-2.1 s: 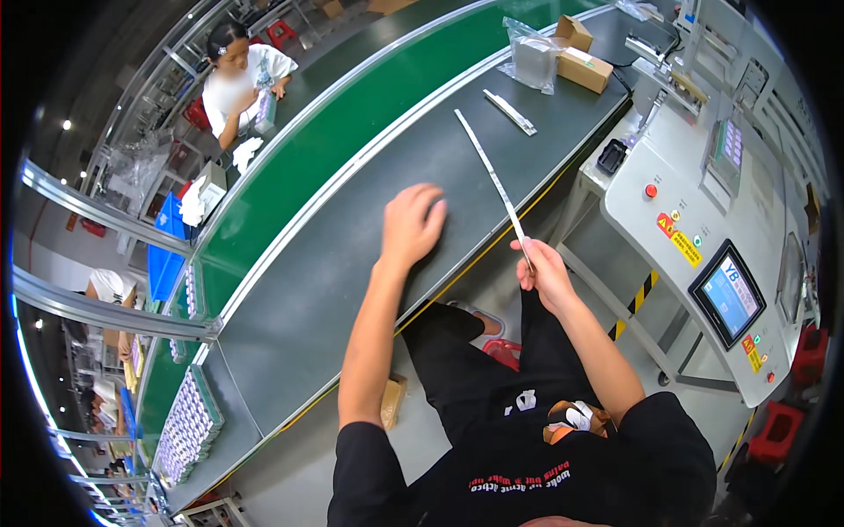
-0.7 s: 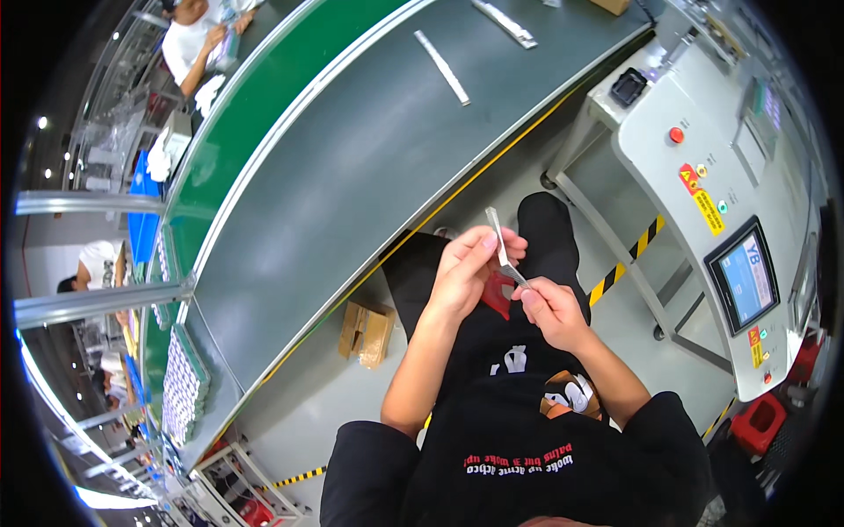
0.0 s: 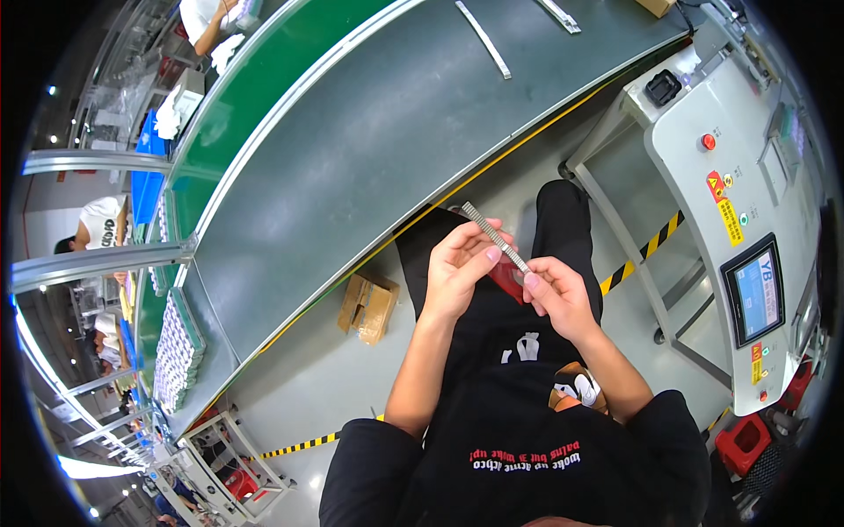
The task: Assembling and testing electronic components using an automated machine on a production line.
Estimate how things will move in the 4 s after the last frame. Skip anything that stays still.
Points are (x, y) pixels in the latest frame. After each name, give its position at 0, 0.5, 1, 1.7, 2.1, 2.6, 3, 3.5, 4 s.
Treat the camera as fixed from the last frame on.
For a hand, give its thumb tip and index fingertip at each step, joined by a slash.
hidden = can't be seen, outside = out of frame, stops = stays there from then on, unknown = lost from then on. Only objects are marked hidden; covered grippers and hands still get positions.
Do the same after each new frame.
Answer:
long thin metal strip: (498, 240) (495, 243) (509, 246) (467, 232) (495, 54) (536, 33) (529, 22) (535, 44) (531, 40)
left hand: (495, 252)/(494, 226) (501, 257)/(494, 232) (444, 233)/(447, 222) (368, 219)/(383, 204) outside (455, 67)/(442, 51) (460, 71)/(444, 54) stops
right hand: (531, 280)/(521, 276) (524, 283)/(513, 280) (591, 239)/(574, 229) (587, 240)/(577, 231) (576, 164)/(569, 148) (582, 113)/(589, 91) (534, 103)/(531, 82) (525, 46)/(527, 24) (521, 6)/outside

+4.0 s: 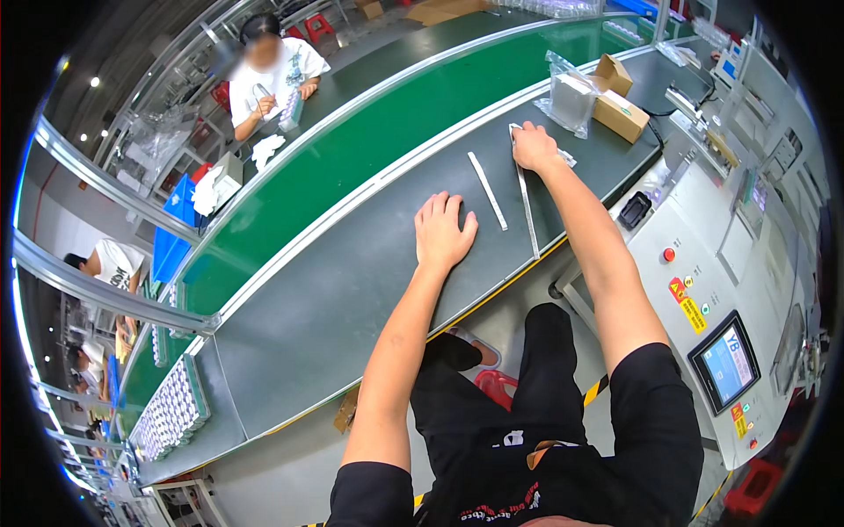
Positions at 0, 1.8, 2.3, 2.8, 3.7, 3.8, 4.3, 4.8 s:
long thin metal strip: (524, 192) (428, 293) (428, 293) (428, 293) (514, 174) (515, 172) (507, 172) (507, 179)
left hand: (468, 218)/(456, 202) (485, 206)/(467, 193) (481, 208)/(464, 197) (482, 208)/(469, 197) (452, 220)/(440, 203) (451, 217)/(439, 201) (456, 219)/(445, 202) (465, 223)/(453, 202)

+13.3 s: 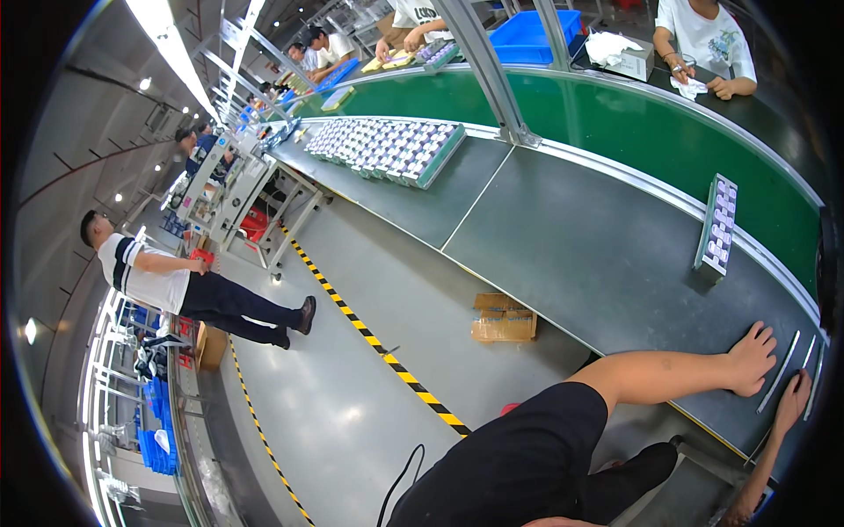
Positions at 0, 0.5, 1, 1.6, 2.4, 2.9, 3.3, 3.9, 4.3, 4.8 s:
battery cell pack in green holder: hidden hidden hidden hidden hidden hidden hidden (709, 408) (609, 280) (638, 119)
left hand: (759, 387)/(765, 365) (760, 383)/(764, 361) (762, 389)/(767, 377) (751, 377)/(763, 356) (748, 375)/(760, 355) (747, 369)/(759, 351) (751, 380)/(762, 360) (680, 392)/(730, 365) (571, 295)/(580, 256) (625, 139)/(604, 129)
right hand: (799, 377)/(804, 372) (691, 83)/(715, 92) (804, 383)/(806, 379) (791, 386)/(794, 382) (788, 389)/(785, 391) unknown

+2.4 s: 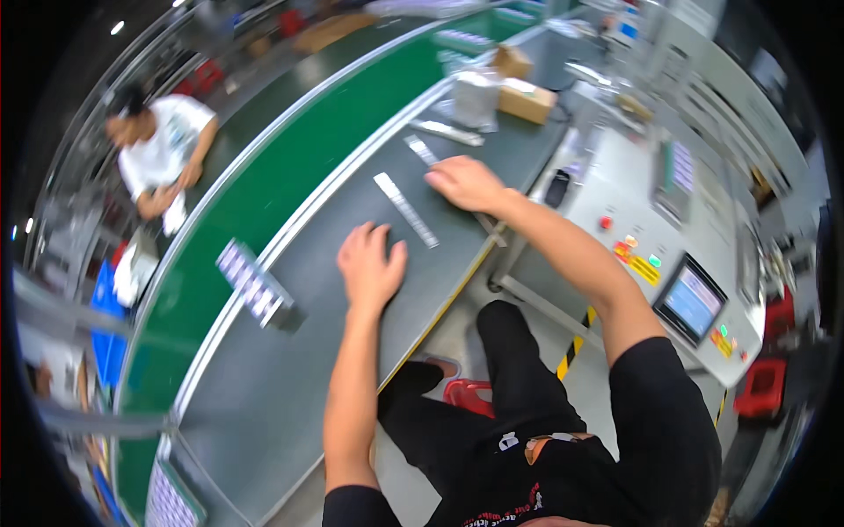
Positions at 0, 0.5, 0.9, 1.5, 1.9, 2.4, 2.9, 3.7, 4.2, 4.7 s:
battery cell pack in green holder: (675, 178) (674, 173) (673, 170) (361, 382) (261, 433) (161, 317) (166, 345) stops
battery cell pack in green holder: (256, 283) (256, 283) (256, 283) (256, 283) (256, 283) (256, 283) (251, 287) (353, 337) (623, 232) (671, 180)
left hand: (400, 249)/(384, 231) (393, 251)/(380, 233) (407, 243)/(391, 227) (387, 355)/(365, 297) (286, 451)/(258, 428) (182, 324)/(174, 336) (257, 271)/(212, 255) (256, 296)/(240, 273) (265, 317)/(255, 305) (273, 325)/(263, 314)
right hand: (432, 182)/(438, 181) (668, 165)/(684, 168) (678, 166)/(676, 172) (415, 343)/(405, 308) (371, 333)/(342, 304) (390, 317)/(375, 289) (376, 323)/(368, 295) (383, 355)/(380, 331) (627, 260)/(615, 254) (668, 196)/(681, 200)

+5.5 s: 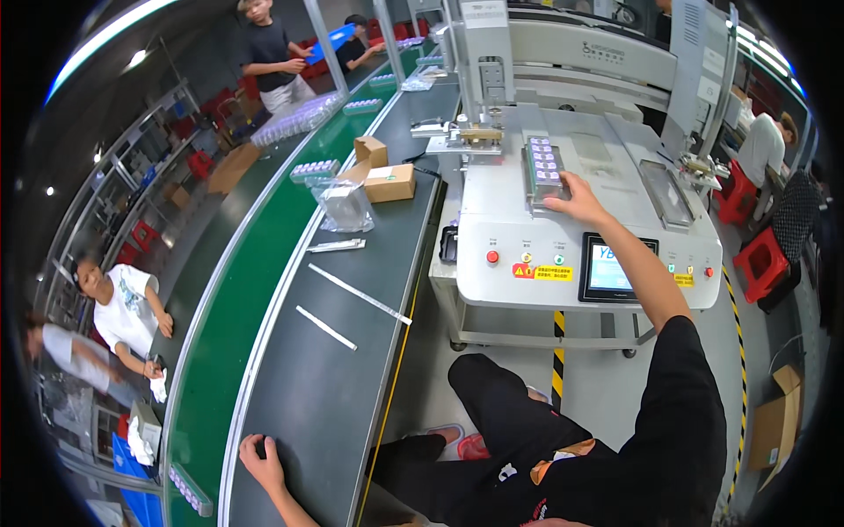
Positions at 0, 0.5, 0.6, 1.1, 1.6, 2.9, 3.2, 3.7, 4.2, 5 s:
long thin metal strip: (360, 294) (360, 294) (360, 294) (360, 294) (360, 290) (411, 344) (585, 324) (712, 202) (709, 207) (707, 213)
left hand: (268, 445)/(260, 442) (265, 442)/(259, 439) (266, 442)/(260, 438) (265, 443)/(259, 439) (270, 442)/(262, 438) (387, 312)/(360, 292) (361, 319)/(343, 300) (346, 323)/(331, 304) (332, 331)/(320, 312) (333, 330)/(322, 311)
right hand: (546, 205)/(554, 179) (555, 229)/(567, 201) (558, 266)/(565, 238) (564, 288)/(567, 263) (416, 326)/(407, 307) (405, 340)/(416, 359) (588, 316)/(581, 320) (712, 194)/(711, 197) (700, 208)/(699, 210) (710, 207)/(715, 214)

